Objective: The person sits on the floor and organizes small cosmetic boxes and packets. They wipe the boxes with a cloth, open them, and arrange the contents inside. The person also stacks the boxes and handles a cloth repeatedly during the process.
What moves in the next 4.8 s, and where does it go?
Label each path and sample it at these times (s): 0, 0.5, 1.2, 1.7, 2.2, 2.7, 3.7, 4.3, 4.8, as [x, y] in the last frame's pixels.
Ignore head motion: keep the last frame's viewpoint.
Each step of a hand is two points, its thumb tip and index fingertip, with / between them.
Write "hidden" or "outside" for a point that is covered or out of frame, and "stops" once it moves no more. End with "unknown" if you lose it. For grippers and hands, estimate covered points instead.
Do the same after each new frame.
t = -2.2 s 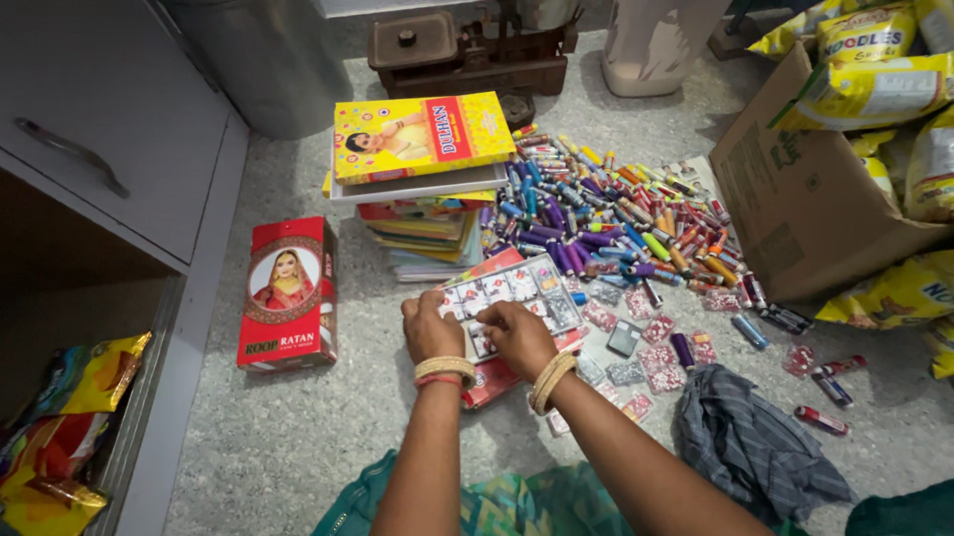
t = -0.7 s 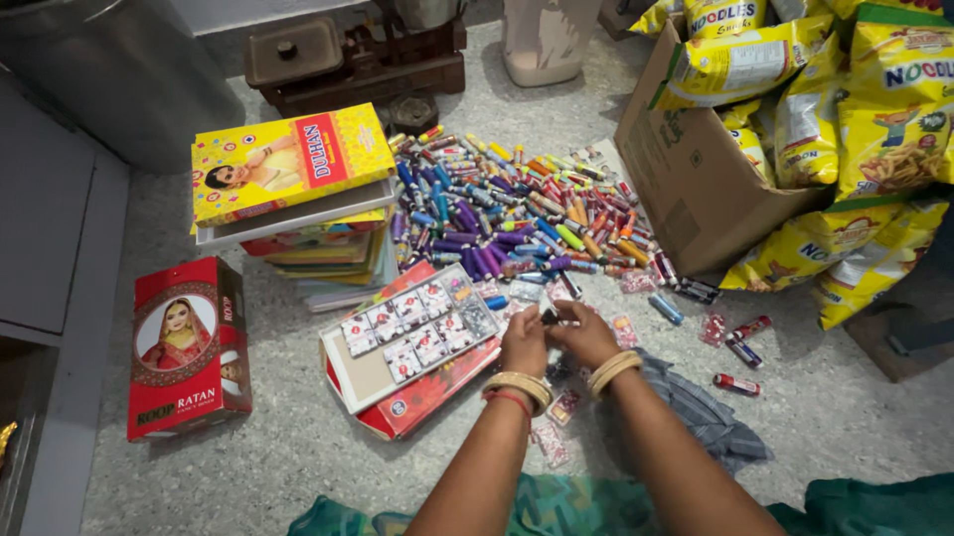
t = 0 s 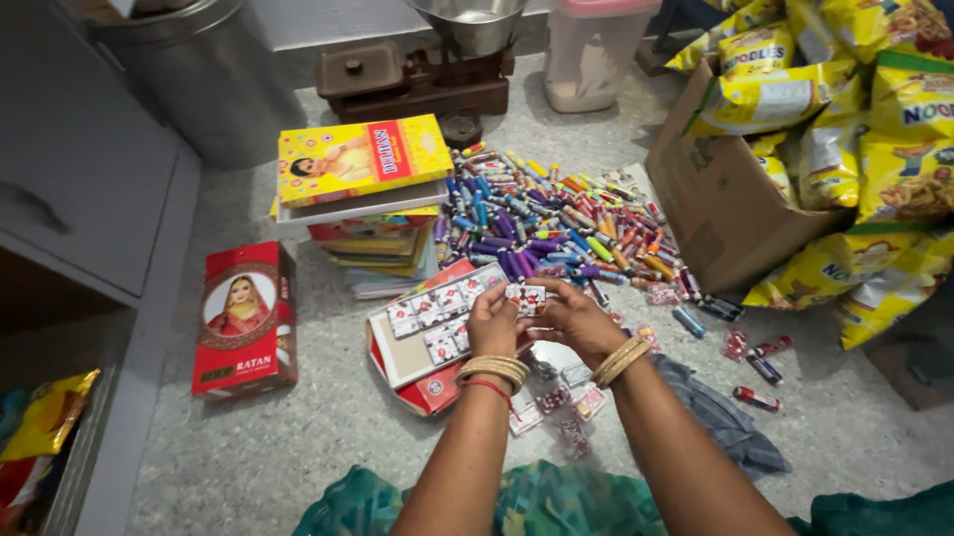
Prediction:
small white bindi packet: [525, 299] [424, 335] [414, 356] stops
dark navy thread spool: [765, 369] [765, 369] [765, 369] [765, 369] [765, 369] [765, 369] [765, 369] [765, 369] [694, 329]
left hand: [513, 300]/[509, 286] [415, 325]/[416, 318] [404, 351]/[396, 341] [409, 341]/[396, 328] [530, 322]/[526, 312] [587, 451]/[579, 391] [588, 408]/[581, 373] [644, 430]/[655, 386] [641, 435]/[645, 401]
right hand: [541, 309]/[529, 286] [456, 351]/[442, 325] [442, 374]/[430, 354] [443, 378]/[431, 357] [536, 333]/[530, 323] [582, 371]/[582, 353] [578, 329]/[579, 312] [748, 383]/[782, 369] [683, 353]/[687, 327]

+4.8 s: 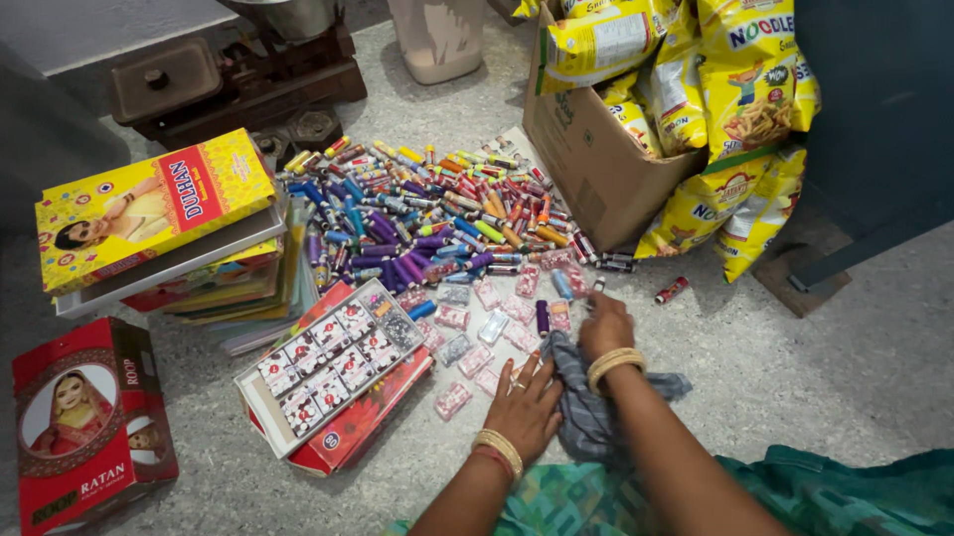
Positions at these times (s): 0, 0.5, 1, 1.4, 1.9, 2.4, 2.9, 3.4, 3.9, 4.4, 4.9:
white tray of bindi packets: [329, 366] [329, 366] [329, 366] [329, 366] [329, 366] [292, 385] stops
dark navy thread spool: [596, 293] [576, 295] hidden hidden hidden hidden hidden hidden hidden hidden hidden
light blue thread spool: [562, 284] [562, 284] [562, 284] [505, 310] hidden hidden hidden hidden hidden hidden hidden
left hand: [561, 418]/[559, 382] [552, 417]/[550, 374] [533, 404]/[536, 361] [513, 398]/[523, 360] [476, 408]/[461, 367] [440, 436]/[431, 408] [448, 440]/[432, 404] [463, 446]/[445, 400] [459, 426]/[440, 383] [461, 420]/[446, 380] [468, 406]/[447, 373]
right hand: [592, 318]/[591, 291] [640, 292]/[666, 269] [576, 291]/[595, 265] [535, 307]/[552, 277] [474, 328]/[470, 300] [397, 390]/[391, 377] [422, 393]/[412, 379] [454, 393]/[447, 380] [490, 418]/[489, 374] [506, 395]/[488, 367] [498, 366]/[488, 338]

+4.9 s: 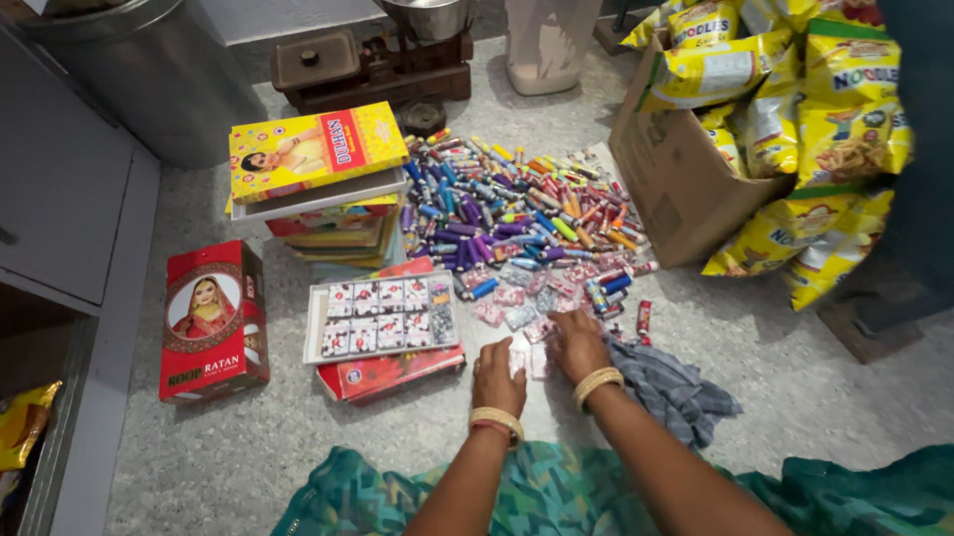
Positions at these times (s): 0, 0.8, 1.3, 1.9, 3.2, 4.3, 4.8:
yellow Dulhan box: [317, 150] [317, 150] [317, 150] [317, 150] [317, 150] [283, 129] [391, 183]
small pink bindi packet: [517, 357] [512, 335] [513, 333] hidden [513, 373] stops
left hand: [522, 372]/[509, 337] [519, 342]/[508, 319] [517, 347]/[510, 320] [492, 293]/[503, 294] [306, 338]/[307, 332] [225, 193]/[207, 179] [334, 225]/[317, 209]
right hand: [555, 342]/[550, 315] [522, 333]/[532, 297] [519, 334]/[528, 303] [494, 302]/[497, 272] [475, 311]/[479, 280] [393, 143]/[390, 130] [498, 240]/[498, 221]

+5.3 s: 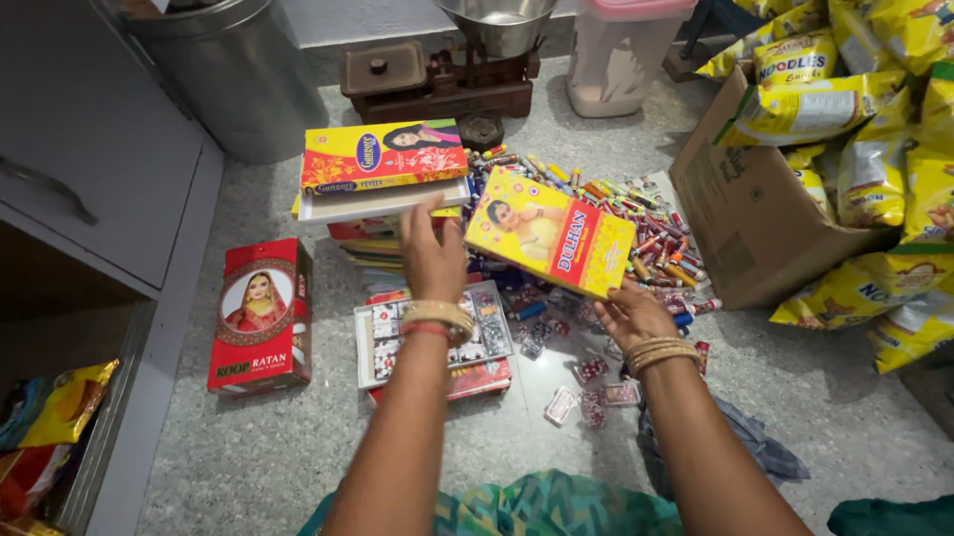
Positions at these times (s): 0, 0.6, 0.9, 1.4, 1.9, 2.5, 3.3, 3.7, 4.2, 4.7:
yellow Dulhan box: [550, 232] [529, 246] [510, 257] stops
yellow and red Gangaur box lid: [383, 155] [387, 153] [389, 160] [402, 150] [477, 185] [449, 329] [565, 268] [588, 225] [575, 177] [602, 267]
grey striped cloth: [738, 442] [738, 442] [738, 442] [738, 442] [738, 442] [738, 442] [701, 445] [705, 319] [761, 274] [777, 268]
left hand: [450, 225]/[441, 208] [402, 177]/[404, 170] [402, 173]/[402, 156] [421, 159]/[424, 149] [450, 211]/[408, 170] [371, 323]/[378, 314] [548, 261]/[546, 249] [587, 220]/[594, 211] [592, 186]/[607, 185] [554, 238]/[551, 217]
right hand: [613, 293]/[611, 277] [590, 266]/[602, 248] [534, 228]/[541, 208] [484, 141]/[484, 147] [572, 207]/[571, 168] [529, 325]/[520, 308] [713, 414]/[741, 378] [666, 279]/[673, 234] [604, 207]/[630, 153] [721, 169]/[704, 160]

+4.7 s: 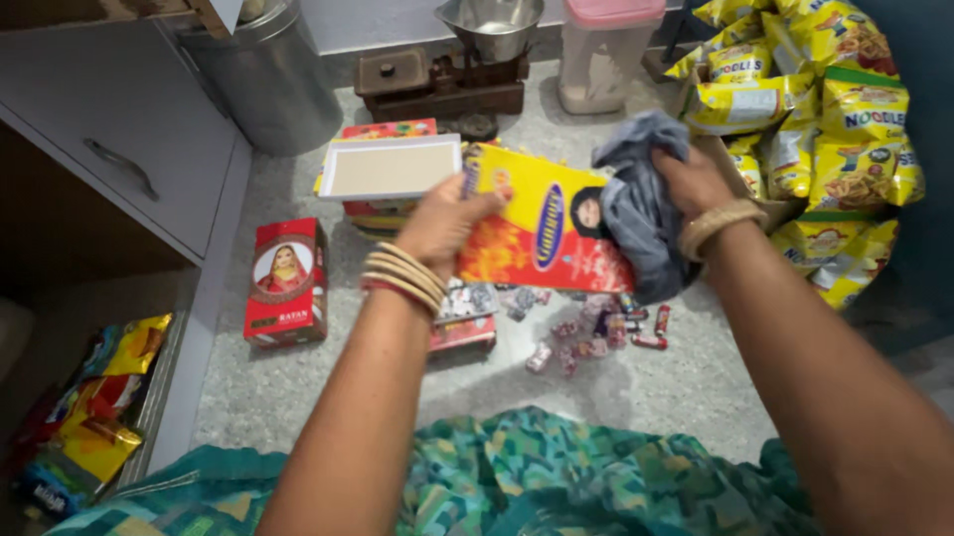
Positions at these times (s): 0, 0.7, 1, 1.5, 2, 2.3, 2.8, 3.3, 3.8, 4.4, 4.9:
yellow and red Gangaur box lid: [546, 222] [533, 147] [535, 138] [498, 148] [523, 195] [523, 183] [436, 176] [517, 271] [520, 273] [524, 210] [548, 222]
grey striped cloth: [645, 201] [555, 265] [543, 274] [542, 249] [530, 266] [531, 285] [487, 332] [579, 207] [565, 282] [538, 301] [543, 300]
left hand: [503, 195]/[504, 182] [524, 220]/[537, 214] [503, 204]/[499, 176] [522, 220]/[523, 198] [527, 236]/[534, 225] [515, 219]/[527, 218] [421, 192]/[432, 179] [514, 239]/[519, 221] [521, 247]/[522, 232] [488, 202]/[492, 184] [527, 220]/[522, 207]
right hand: [650, 148]/[639, 142] [553, 186]/[546, 175] [532, 200]/[549, 175] [520, 214]/[551, 182] [545, 205]/[542, 174] [556, 218]/[555, 200] [507, 273]/[509, 258] [577, 187]/[579, 163] [585, 209]/[588, 206] [583, 222]/[566, 221] [568, 236]/[559, 240]

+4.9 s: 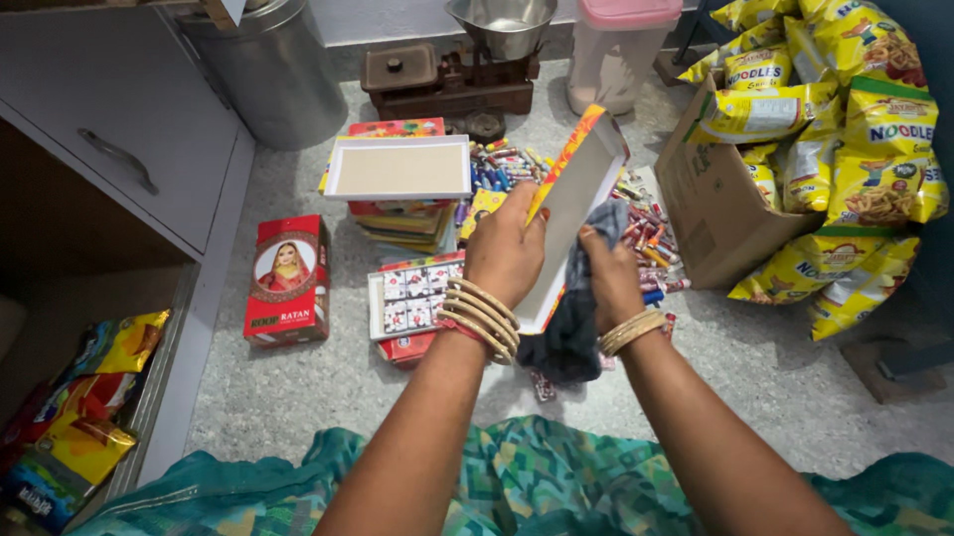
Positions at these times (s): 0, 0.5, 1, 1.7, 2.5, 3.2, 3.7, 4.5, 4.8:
yellow and red Gangaur box lid: [566, 216] [505, 187] [555, 291] [529, 270] [546, 160] [533, 159] [562, 151] [508, 162] [475, 156]
grey striped cloth: [578, 305] [572, 309] [600, 279] [591, 306] [569, 309] [543, 276] [573, 278] [534, 310] [572, 296]
left hand: [545, 214]/[540, 199] [457, 188]/[426, 165] [533, 252]/[518, 244] [501, 223]/[495, 227] [510, 231]/[514, 211] [511, 213]/[516, 199] [569, 237]/[554, 200] [476, 197]/[490, 188] [441, 167]/[448, 168]
right hand: [584, 230]/[574, 234] [599, 221]/[605, 205] [605, 237]/[593, 211] [595, 241]/[596, 241] [578, 226]/[576, 226] [521, 262]/[528, 241] [566, 218]/[575, 209] [577, 206]/[565, 186] [608, 180]/[602, 185]

